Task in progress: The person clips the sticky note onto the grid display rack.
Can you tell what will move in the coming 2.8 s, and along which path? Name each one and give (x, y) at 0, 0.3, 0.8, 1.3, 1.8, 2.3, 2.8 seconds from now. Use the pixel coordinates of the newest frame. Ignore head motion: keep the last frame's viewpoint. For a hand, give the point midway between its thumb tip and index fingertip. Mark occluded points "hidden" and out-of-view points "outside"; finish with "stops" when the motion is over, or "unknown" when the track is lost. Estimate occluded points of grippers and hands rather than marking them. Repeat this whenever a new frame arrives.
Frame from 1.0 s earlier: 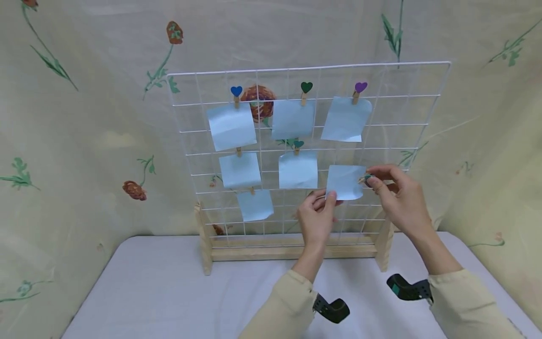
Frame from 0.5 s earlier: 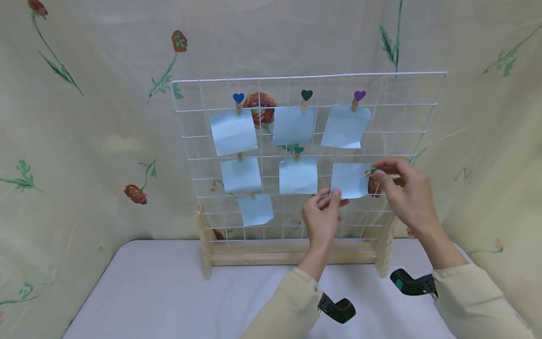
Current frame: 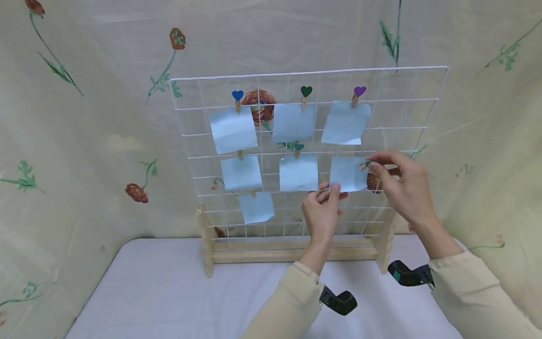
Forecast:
wooden clip with teal heart: (366, 165) (366, 158) (363, 150) (360, 150) stops
right hand: (373, 162) (375, 157) (370, 148) (367, 149) (364, 149) stops

